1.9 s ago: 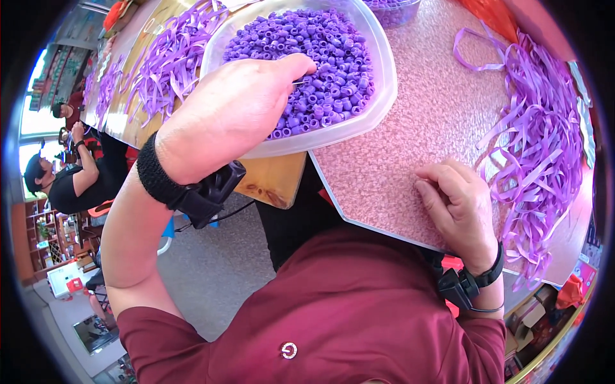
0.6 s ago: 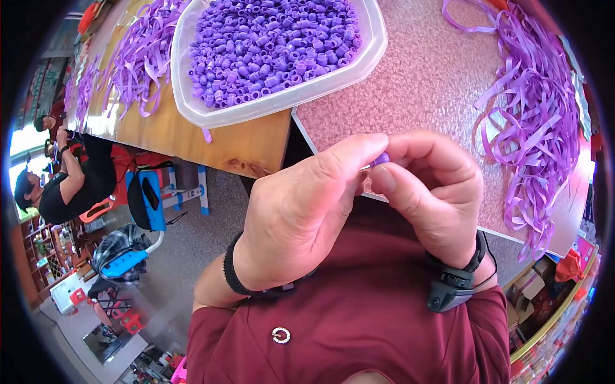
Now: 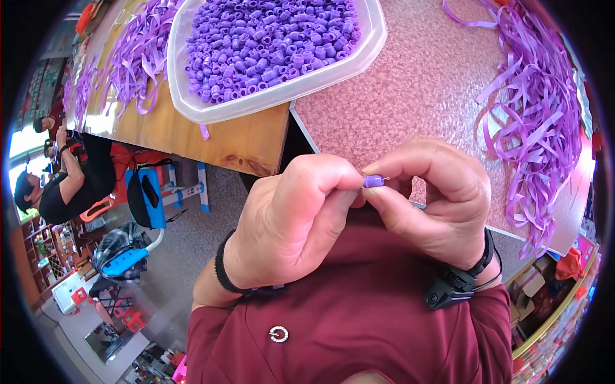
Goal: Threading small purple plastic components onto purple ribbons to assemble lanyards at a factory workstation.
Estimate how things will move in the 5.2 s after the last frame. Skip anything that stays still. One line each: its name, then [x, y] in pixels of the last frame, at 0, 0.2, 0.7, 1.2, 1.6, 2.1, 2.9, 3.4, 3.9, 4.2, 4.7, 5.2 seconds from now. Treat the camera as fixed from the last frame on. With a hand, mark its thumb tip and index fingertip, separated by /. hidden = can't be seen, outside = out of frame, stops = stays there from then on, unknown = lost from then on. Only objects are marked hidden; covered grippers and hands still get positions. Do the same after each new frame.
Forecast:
thin metal threading needle: [382, 179] hidden hidden hidden hidden hidden [388, 161] [373, 171] hidden hidden hidden hidden
purple oval plastic bead: [373, 181] [371, 184] [357, 146] [359, 146] [359, 146] [361, 165] [379, 171] [382, 168] [359, 175] [326, 167] [330, 170] [330, 173]
small purple plastic cap: hidden hidden hidden hidden hidden [431, 93] [400, 144] [393, 159] [372, 170] [335, 165] [340, 167] [340, 171]
purple satin ribbon: hidden hidden hidden hidden hidden hidden hidden hidden hidden hidden [504, 84] [459, 146]
left hand: [351, 192]/[356, 173] [341, 190]/[367, 168] [343, 154]/[357, 141] [347, 155]/[360, 143] [347, 153]/[360, 141] [337, 171]/[355, 147] [356, 183]/[369, 151] [363, 177]/[359, 138] [362, 181]/[372, 145] [332, 175]/[340, 149] [334, 177]/[341, 152] [332, 179]/[343, 154]
right hand: [374, 194]/[376, 177] [371, 196]/[373, 174] outside outside outside [454, 71]/[415, 39] [433, 140]/[405, 102] [414, 164]/[415, 127] [390, 181]/[399, 135] [446, 157]/[457, 126] [464, 141]/[477, 110] [415, 211]/[407, 193]

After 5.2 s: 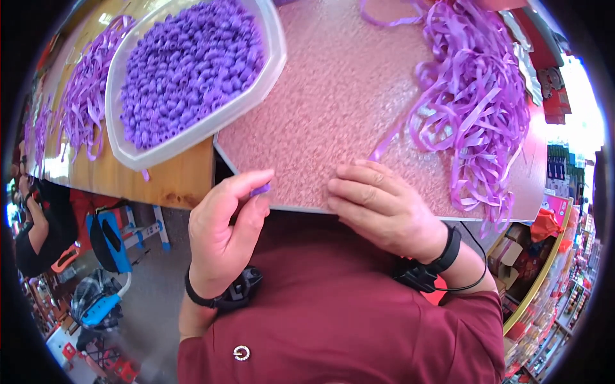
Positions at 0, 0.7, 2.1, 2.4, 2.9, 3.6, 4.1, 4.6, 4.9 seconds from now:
thin metal threading needle: hidden hidden [328, 207] [326, 210] [325, 205] [319, 201] [318, 198] hidden hidden
purple oval plastic bead: [257, 192] [261, 194] hidden [306, 215] [305, 211] [299, 206] [301, 202] [304, 205] [307, 207]
small purple plastic cap: [265, 188] [270, 190] [319, 212] [317, 212] [317, 208] [310, 204] [310, 201] [311, 200] [319, 200]
purple satin ribbon: [386, 142] [383, 148] [391, 154] [392, 153] [390, 153] [386, 153] [388, 151] [382, 161] [385, 159]
left hand: [260, 197]/[265, 172] [267, 200]/[270, 178] [311, 221]/[331, 189] [307, 223]/[322, 182] [309, 218]/[319, 187] [305, 212]/[317, 193] [308, 208]/[315, 189] [308, 211]/[312, 186] [302, 217]/[298, 190]
right hand: [352, 214]/[339, 198] [369, 209]/[360, 184] [348, 209]/[345, 197] [346, 205]/[345, 188] [342, 207]/[339, 190] [333, 205]/[335, 194] [336, 202]/[339, 192] [330, 208]/[330, 198] [337, 208]/[337, 196]

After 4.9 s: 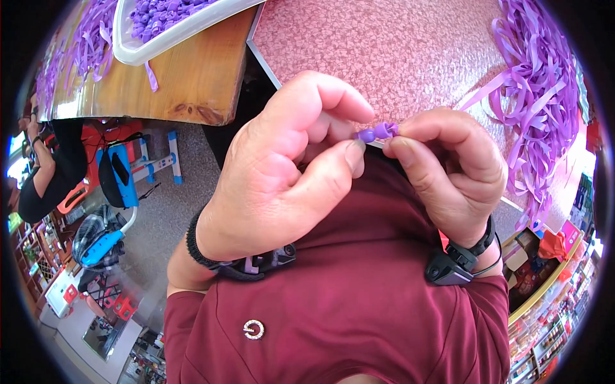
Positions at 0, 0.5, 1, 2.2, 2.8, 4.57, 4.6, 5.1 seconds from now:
thin metal threading needle: hidden hidden [343, 184] [204, 171] [263, 160] [235, 130] [242, 131] [47, 156]
purple oval plastic bead: [366, 135] [365, 150] hidden hidden [296, 149] [323, 110] [323, 112] [70, 146]
small purple plastic cap: [382, 131] [382, 149] hidden hidden [314, 151] [339, 117] [342, 120] [83, 141]
purple satin ribbon: [473, 100] [409, 143] [464, 99] [289, 115] [274, 82] [278, 104] [276, 106] [215, 83]
left hand: [357, 148]/[359, 110] [343, 155]/[331, 149] [328, 185]/[319, 180] [190, 186]/[211, 156] [246, 171]/[241, 153] [249, 139]/[236, 96] [257, 141]/[247, 90] [57, 144]/[68, 168]
right hand: [400, 147]/[406, 130] [379, 171]/[380, 109] [355, 195]/[350, 172] [391, 147]/[385, 87] [286, 166]/[263, 132] [322, 147]/[303, 73] [325, 150]/[308, 68] [416, 82]/[402, 25]

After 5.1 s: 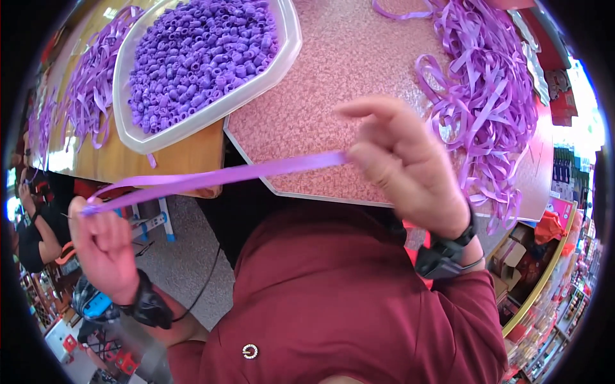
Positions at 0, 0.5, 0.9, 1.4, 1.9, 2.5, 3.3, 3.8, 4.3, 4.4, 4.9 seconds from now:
thin metal threading needle: [69, 216] [94, 165] [126, 122] [177, 75] [183, 71] [211, 94] [317, 194] [322, 208] stops
purple satin ribbon: [216, 177] [45, 115] hidden hidden hidden hidden hidden hidden hidden hidden hidden
purple oval plastic bead: hidden hidden hidden hidden hidden [232, 83] [333, 189] [339, 205] [339, 213] [346, 214] [363, 195]
right hand: [357, 154]/[343, 109] [414, 104]/[407, 88] [400, 113]/[395, 104] [392, 113]/[391, 105] [390, 116]/[388, 106] [383, 137]/[380, 119] [326, 209]/[320, 187] [331, 222]/[332, 198] [332, 226]/[344, 209] [337, 227]/[350, 210] [347, 212]/[353, 208]

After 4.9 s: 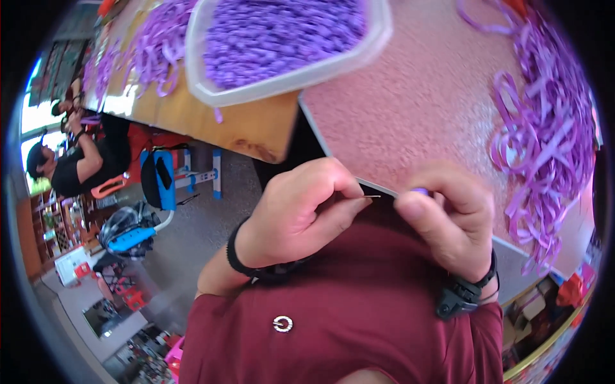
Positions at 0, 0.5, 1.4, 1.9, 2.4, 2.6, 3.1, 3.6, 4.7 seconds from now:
thin metal threading needle: [372, 197] hidden hidden [222, 72] [225, 71] [226, 71] [229, 70] hidden hidden
purple oval plastic bead: hidden hidden hidden hidden hidden hidden hidden [356, 156] [348, 183]
left hand: [358, 205]/[353, 195] [304, 232]/[303, 215] [171, 217]/[171, 216] [201, 78]/[205, 70] [214, 72]/[216, 70] [216, 70]/[225, 63] [219, 72]/[236, 59] [319, 164]/[333, 141] [335, 183]/[348, 172]
right hand: [399, 205]/[406, 204] [299, 224]/[306, 232] [328, 192]/[326, 177] [362, 163]/[356, 164] [356, 180]/[354, 171] [357, 180]/[354, 171] [353, 176]/[351, 170] [340, 182]/[342, 126] outside

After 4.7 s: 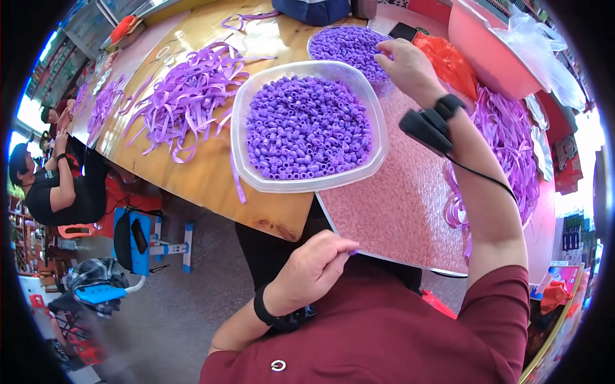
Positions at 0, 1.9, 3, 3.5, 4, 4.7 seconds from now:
thin metal threading needle: hidden [336, 248] [395, 239] [394, 241] hidden hidden
purple oval plastic bead: [353, 252] [329, 252] [384, 244] [384, 246] [378, 253] [371, 245]
small purple plastic cap: hidden hidden [402, 225] [400, 238] [390, 241] [376, 244]
left hand: [343, 253]/[353, 244] [324, 256]/[330, 247] [368, 247]/[382, 236] [369, 249]/[384, 238] [371, 251]/[383, 235] [361, 250]/[377, 235]
right hand: [380, 55]/[383, 45] [377, 48]/[376, 47] [413, 212]/[394, 217] [411, 226]/[397, 229] [390, 248]/[391, 226] [378, 255]/[378, 244]

